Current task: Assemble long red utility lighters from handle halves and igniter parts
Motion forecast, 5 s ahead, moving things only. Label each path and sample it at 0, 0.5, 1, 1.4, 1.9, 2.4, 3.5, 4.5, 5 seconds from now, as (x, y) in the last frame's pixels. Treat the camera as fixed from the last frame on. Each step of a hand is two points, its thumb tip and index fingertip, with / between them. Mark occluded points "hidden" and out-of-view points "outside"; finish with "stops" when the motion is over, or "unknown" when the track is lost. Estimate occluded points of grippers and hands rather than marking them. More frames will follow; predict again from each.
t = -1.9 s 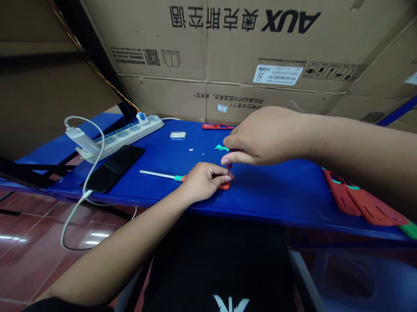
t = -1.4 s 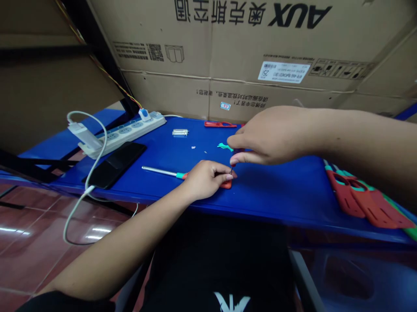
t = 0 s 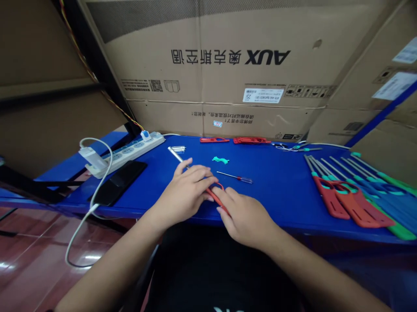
assembled long red lighter: (210, 189) (247, 173) (283, 168) (303, 177) (308, 177) stops
red handle half: (214, 141) (214, 141) (214, 141) (214, 141) (214, 140) hidden (210, 141) (216, 143) (214, 150)
red handle half: (254, 141) (254, 141) (254, 141) (254, 141) (250, 139) (249, 148) (246, 136) (250, 137) (250, 154)
red handle half: hidden hidden hidden hidden hidden hidden (225, 137) (222, 133) (217, 142)
left hand: (212, 193)/(220, 184) (223, 200)/(225, 193) (226, 205)/(229, 197) (223, 160)/(222, 160) (206, 144)/(204, 139) unknown
right hand: (221, 210)/(212, 192) (244, 190)/(246, 177) (280, 183)/(282, 170) (297, 174)/(308, 173) (252, 145)/(254, 139) (251, 152)/(251, 147) (239, 137)/(239, 136) (254, 141)/(257, 137) (255, 157)/(260, 156)

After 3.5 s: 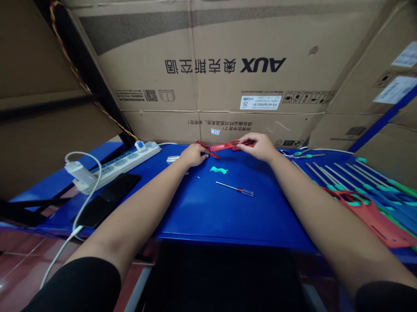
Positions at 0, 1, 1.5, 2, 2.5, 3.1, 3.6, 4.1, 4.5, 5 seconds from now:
red handle half: (207, 150) (214, 151) (211, 159) (212, 157) (200, 157) (201, 218) (203, 217) (203, 216) (204, 217) (220, 216)
red handle half: (244, 145) (249, 145) (250, 162) (251, 162) (259, 190) (266, 219) (266, 162) (267, 167) stops
red handle half: (223, 146) (218, 142) (214, 151) stops
metal igniter tube with wires and green collar: hidden hidden hidden hidden hidden hidden hidden (301, 155) (301, 154) (274, 163)
left hand: (210, 157)/(209, 153) (210, 149)/(207, 144) (205, 159)/(204, 155) (207, 158)/(206, 151) (195, 165)/(193, 159) (191, 226)/(200, 200) (195, 225)/(200, 212) (195, 224)/(201, 211) (194, 225)/(200, 211) (213, 225)/(217, 197)
right hand: (238, 145)/(237, 145) (253, 149)/(256, 144) (255, 166)/(260, 165) (258, 167)/(260, 164) (276, 195)/(273, 196) (283, 229)/(277, 227) (267, 167)/(272, 168) (302, 142)/(300, 139) (296, 155)/(294, 152) (277, 167)/(273, 164)

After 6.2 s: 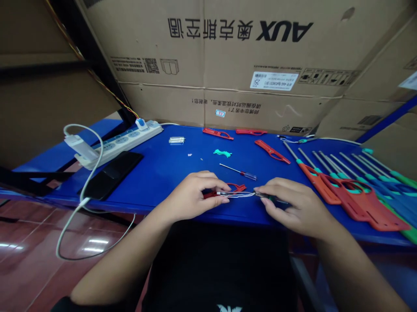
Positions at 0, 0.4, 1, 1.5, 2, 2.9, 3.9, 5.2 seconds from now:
red handle half: (220, 191) (221, 191) (219, 194) (218, 195) (215, 197) (217, 197) (219, 196) (229, 195)
metal igniter tube with wires and green collar: (268, 197) (264, 204) (252, 193) (241, 190) (236, 191) (250, 193) (254, 186) (263, 198)
left hand: (229, 201)/(232, 191) (222, 197)/(234, 190) (223, 194)/(231, 182) (216, 203)/(223, 186) (216, 203)/(221, 186) (218, 205)/(222, 195) (216, 203)/(227, 201) (236, 206)/(239, 199)
right hand: (265, 199)/(255, 193) (264, 204)/(254, 200) (231, 195)/(226, 193) (235, 186)/(226, 188) (229, 190)/(221, 193) (238, 198)/(234, 199) (239, 201)/(234, 204) (255, 198)/(246, 198)

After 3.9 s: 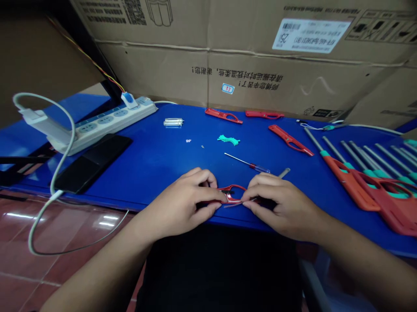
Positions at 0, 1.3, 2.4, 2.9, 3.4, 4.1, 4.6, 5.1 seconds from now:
red handle half: (223, 194) (235, 194) (236, 192) (236, 192) (235, 191) (233, 193) (231, 196) (232, 198)
metal igniter tube with wires and green collar: (268, 185) (280, 200) (278, 198) (280, 199) (279, 197) (270, 203) (273, 198) (276, 198)
left hand: (219, 204)/(233, 202) (243, 209)/(248, 200) (238, 197)/(245, 199) (238, 196)/(244, 199) (235, 197)/(240, 200) (231, 201)/(244, 204) (224, 201)/(241, 206) (224, 204)/(239, 211)
right hand: (247, 203)/(241, 205) (269, 199)/(256, 198) (269, 194)/(254, 195) (266, 196)/(255, 195) (264, 199)/(261, 200) (263, 204)/(249, 203) (264, 205)/(250, 207) (262, 203)/(248, 207)

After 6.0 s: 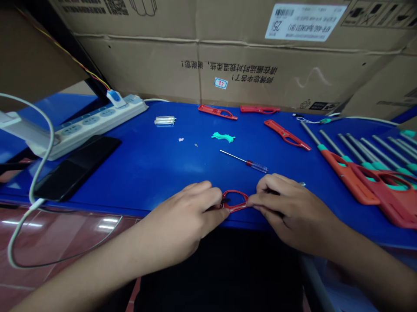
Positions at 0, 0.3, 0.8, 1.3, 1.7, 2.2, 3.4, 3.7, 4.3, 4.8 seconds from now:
red handle half: (226, 201) (225, 203) (224, 202) (223, 200) (222, 199) (218, 200) (217, 196) (217, 199) (213, 199) (217, 197)
metal igniter tube with wires and green collar: (270, 195) (271, 201) (271, 199) (270, 197) (270, 199) (267, 197) (267, 203) (278, 201) stops
green plastic trigger: (229, 138) (229, 138) (229, 138) (229, 138) (229, 138) (229, 138) (229, 138) (228, 138) (225, 141) (231, 197)
left hand: (218, 215)/(226, 216) (225, 218)/(228, 219) (215, 212)/(227, 212) (210, 208)/(227, 209) (208, 206)/(225, 212) (208, 216)/(225, 210) (208, 205)/(222, 206) (206, 209)/(221, 205) (209, 192)/(217, 179) (218, 212)/(226, 209)
right hand: (262, 203)/(246, 205) (254, 212)/(243, 212) (251, 210)/(239, 210) (241, 210)/(233, 211) (241, 210)/(232, 211) (241, 208)/(234, 211) (236, 201)/(232, 196) (235, 141)/(234, 138) (225, 147)/(230, 147) (244, 202)/(243, 207)

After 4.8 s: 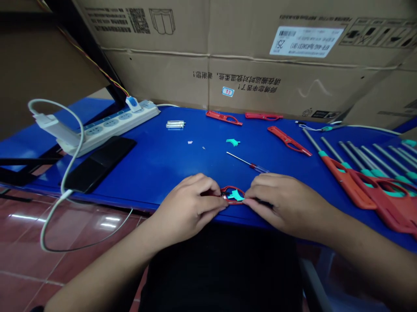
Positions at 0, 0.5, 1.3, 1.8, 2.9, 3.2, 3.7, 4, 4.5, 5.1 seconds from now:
green plastic trigger: (235, 196) (230, 195) (229, 195) (227, 196) (227, 195) (228, 194) (231, 191) (228, 190) (230, 191) (231, 191)
left hand: (223, 208)/(231, 206) (222, 204)/(230, 206) (216, 204)/(230, 197) (213, 204)/(231, 205) (212, 204)/(233, 200) (216, 201)/(234, 189) (224, 199)/(237, 174) (223, 198)/(235, 175) (223, 199)/(235, 176) (191, 119)/(190, 119)
right hand: (247, 200)/(246, 205) (239, 201)/(239, 206) (238, 199)/(235, 204) (239, 201)/(243, 208) (248, 204)/(243, 205) (248, 202)/(243, 203) (237, 197)/(234, 200) (236, 194)/(239, 206) (237, 194)/(234, 199) (259, 132)/(253, 131)

